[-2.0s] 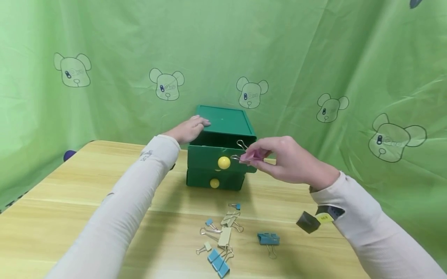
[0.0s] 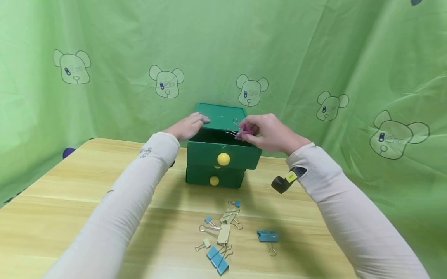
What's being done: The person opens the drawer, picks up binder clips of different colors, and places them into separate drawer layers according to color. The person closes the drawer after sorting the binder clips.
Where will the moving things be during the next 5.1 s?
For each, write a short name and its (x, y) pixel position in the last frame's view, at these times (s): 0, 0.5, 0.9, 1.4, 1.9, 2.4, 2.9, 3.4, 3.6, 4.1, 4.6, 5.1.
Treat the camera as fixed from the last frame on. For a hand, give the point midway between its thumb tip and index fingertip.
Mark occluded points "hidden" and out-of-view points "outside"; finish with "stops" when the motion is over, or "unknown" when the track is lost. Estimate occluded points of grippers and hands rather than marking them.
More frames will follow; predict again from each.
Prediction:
green top drawer with yellow knob: (223, 156) (223, 156) (223, 156) (223, 156) (221, 152) (222, 151) (221, 141) stops
left hand: (217, 121) (218, 121) (218, 121) (219, 120) (222, 120) (222, 130) (221, 127) unknown
right hand: (251, 134) (252, 126) (248, 130) (248, 137) (246, 135) (247, 135) (246, 132) (246, 132) (246, 132) (228, 151) (225, 164) (225, 167)

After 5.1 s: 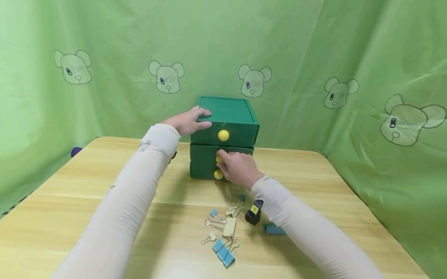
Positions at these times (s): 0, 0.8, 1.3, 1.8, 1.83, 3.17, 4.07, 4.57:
green middle drawer with yellow knob: (221, 157) (220, 163) (220, 170) (220, 176) stops
right hand: (229, 160) (229, 168) (229, 177) (229, 183) (228, 183) (268, 168) (249, 121) (247, 117)

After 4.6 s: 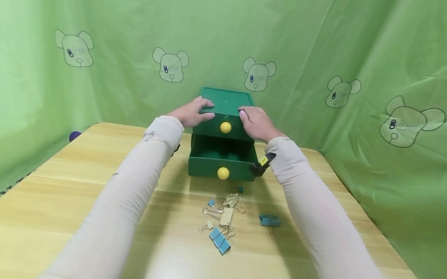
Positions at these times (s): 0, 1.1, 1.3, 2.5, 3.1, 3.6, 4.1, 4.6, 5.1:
pair of blue binder clips: (220, 241) (220, 241) (220, 241) (220, 241) (220, 241) (216, 243) (225, 247) (227, 244) (231, 235)
left hand: (225, 111) (241, 141) (244, 157) (251, 230) (252, 237) (233, 237) (235, 238) (239, 239) (242, 228)

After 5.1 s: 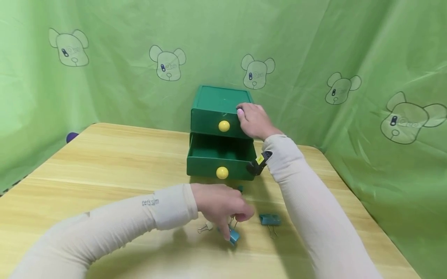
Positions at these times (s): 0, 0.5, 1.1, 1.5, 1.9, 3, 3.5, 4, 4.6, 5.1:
pair of blue binder clips: (231, 236) (228, 228) (228, 216) (227, 207) (228, 196) (228, 185) (229, 180) (229, 173) (226, 165) (225, 161)
left hand: (242, 228) (238, 221) (240, 212) (239, 204) (239, 193) (237, 179) (237, 174) (238, 169) (236, 162) (235, 157)

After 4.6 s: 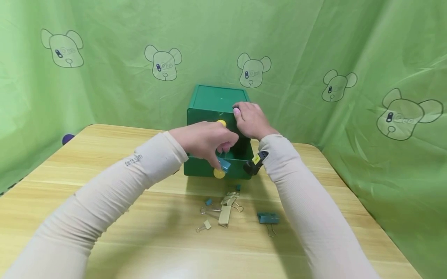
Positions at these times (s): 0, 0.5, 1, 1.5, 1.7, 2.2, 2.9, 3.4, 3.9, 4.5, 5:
pair of blue binder clips: (223, 164) (221, 160) (223, 150) (220, 144) (220, 143) (222, 150) (218, 156) stops
left hand: (233, 161) (232, 156) (233, 146) (231, 140) (232, 139) (237, 143) (238, 143) (239, 104) (240, 112) unknown
right hand: (244, 108) (245, 109) (245, 109) (244, 109) (244, 109) (245, 108) (245, 109) (244, 109) (245, 109) (244, 118) (248, 126)

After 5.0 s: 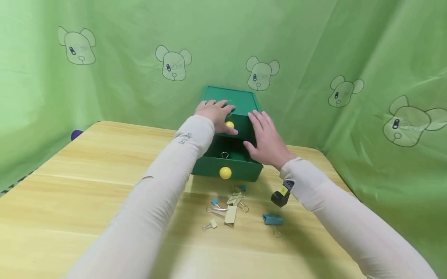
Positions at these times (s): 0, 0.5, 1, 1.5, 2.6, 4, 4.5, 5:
large blue binder clip: (273, 220) (273, 220) (273, 220) (273, 220) (273, 220) (276, 219) (274, 211) (274, 206)
right hand: (257, 128) (260, 140) (272, 159) (273, 179) (278, 205) (282, 219) (278, 212) (278, 206)

